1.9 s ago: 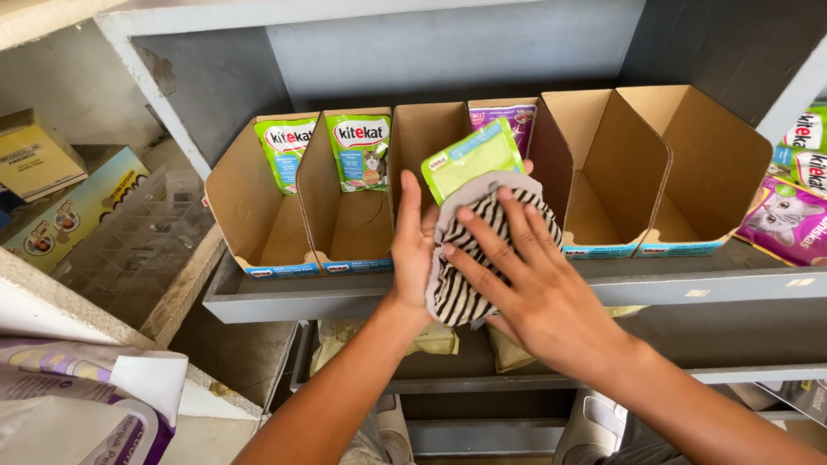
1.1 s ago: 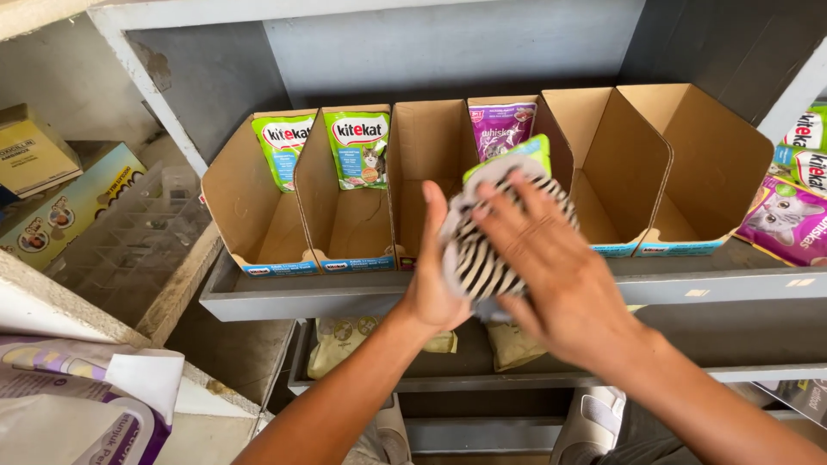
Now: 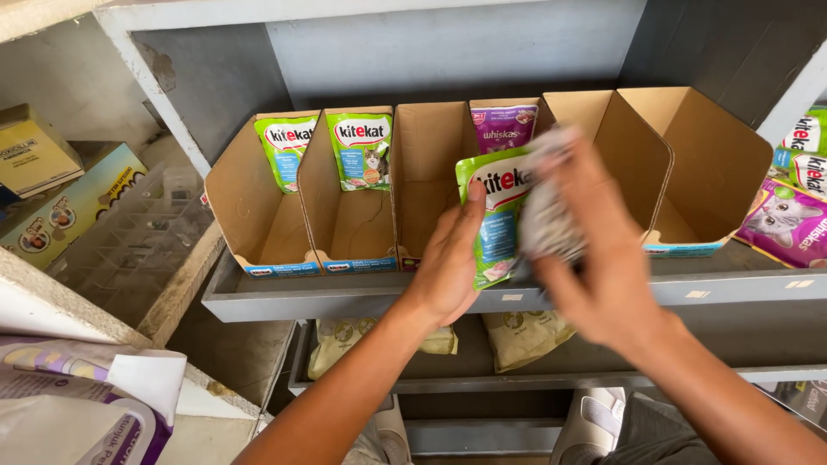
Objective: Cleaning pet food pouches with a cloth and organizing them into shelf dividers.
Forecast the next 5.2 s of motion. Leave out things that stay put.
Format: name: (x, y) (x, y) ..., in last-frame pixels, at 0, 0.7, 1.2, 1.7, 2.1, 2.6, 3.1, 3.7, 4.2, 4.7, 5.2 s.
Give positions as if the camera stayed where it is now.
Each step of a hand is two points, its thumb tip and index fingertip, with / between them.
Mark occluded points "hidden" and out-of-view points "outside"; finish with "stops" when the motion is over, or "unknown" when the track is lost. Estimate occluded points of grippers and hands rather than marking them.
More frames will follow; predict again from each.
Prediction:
green Kitekat pouch: (504, 213) (465, 182) (397, 193) (355, 100) (376, 101) (387, 146) (399, 177) (360, 152) (381, 145) stops
black-and-white striped cloth: (552, 207) (547, 252) (487, 253) (415, 276) (419, 275) (413, 275) (412, 276) (395, 280) (410, 277) stops
left hand: (470, 190)/(521, 192) (410, 165)/(472, 157) (384, 204)/(386, 159) (340, 107)/(331, 61) (363, 103)/(356, 76) (370, 134)/(371, 109) (381, 128)/(385, 118) (381, 202)/(376, 190) (400, 200)/(394, 174) (385, 205)/(380, 150) (387, 197)/(375, 143)
right hand: (545, 259)/(534, 180) (528, 238)/(528, 231) (464, 239)/(465, 225) (404, 295)/(401, 243) (405, 303)/(410, 246) (397, 304)/(407, 249) (398, 302)/(409, 247) (373, 305)/(387, 250) (392, 301)/(404, 246) stops

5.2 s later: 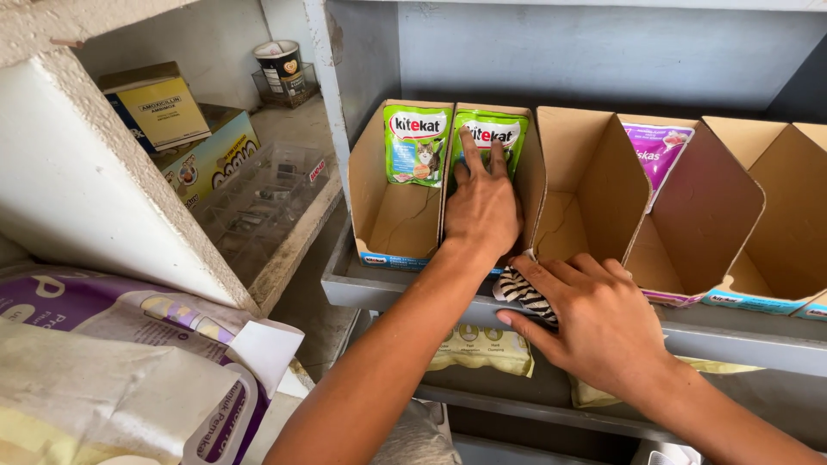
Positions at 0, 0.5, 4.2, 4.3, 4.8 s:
green Kitekat pouch: (488, 145) (489, 145) hidden (552, 121) (552, 121)
black-and-white striped cloth: (525, 289) (526, 288) hidden (740, 364) outside
left hand: (491, 200)/(487, 142) (498, 202)/(505, 144) outside outside outside

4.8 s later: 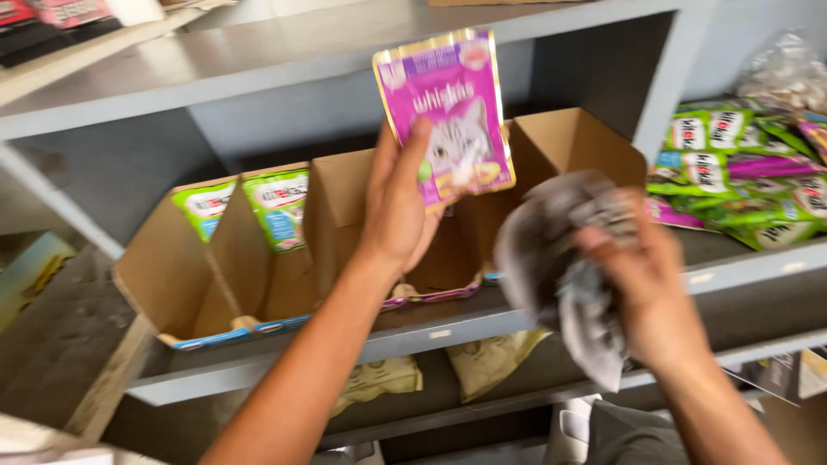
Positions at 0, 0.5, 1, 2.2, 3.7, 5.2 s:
black-and-white striped cloth: (569, 265) (441, 257) (447, 232) (444, 248) (459, 242) (462, 247)
purple Whiskas pouch: (445, 120) (430, 212) (409, 235) (441, 224) hidden (431, 245)
left hand: (428, 130)/(444, 103) (385, 228)/(439, 213) (355, 241)/(428, 207) (373, 243)/(439, 223) (385, 249)/(463, 232) (364, 242)/(444, 218)
right hand: (586, 244)/(582, 212) (417, 300)/(414, 238) (422, 283)/(418, 219) (431, 294)/(421, 233) (436, 293)/(431, 224) (446, 288)/(446, 224)

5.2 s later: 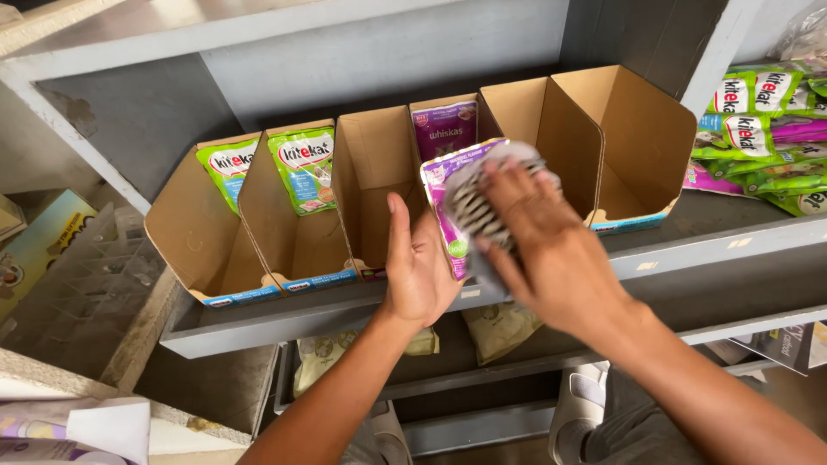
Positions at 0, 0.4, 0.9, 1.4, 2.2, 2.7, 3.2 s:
black-and-white striped cloth: (498, 207) (502, 192) (471, 238) (494, 195) (483, 224) (482, 202) (464, 235)
purple Whiskas pouch: (463, 204) (457, 205) (472, 184) (453, 200) (487, 182) (450, 196) (449, 179)
left hand: (389, 199)/(477, 175) (390, 197)/(475, 172) (388, 201)/(471, 186) (380, 195)/(471, 172) (414, 201)/(479, 181) (375, 193)/(459, 175) (371, 195)/(445, 190)
right hand: (478, 251)/(482, 180) (474, 241)/(479, 172) (450, 282)/(441, 213) (471, 247)/(474, 178) (459, 275)/(445, 203) (465, 259)/(463, 195) (453, 281)/(445, 217)

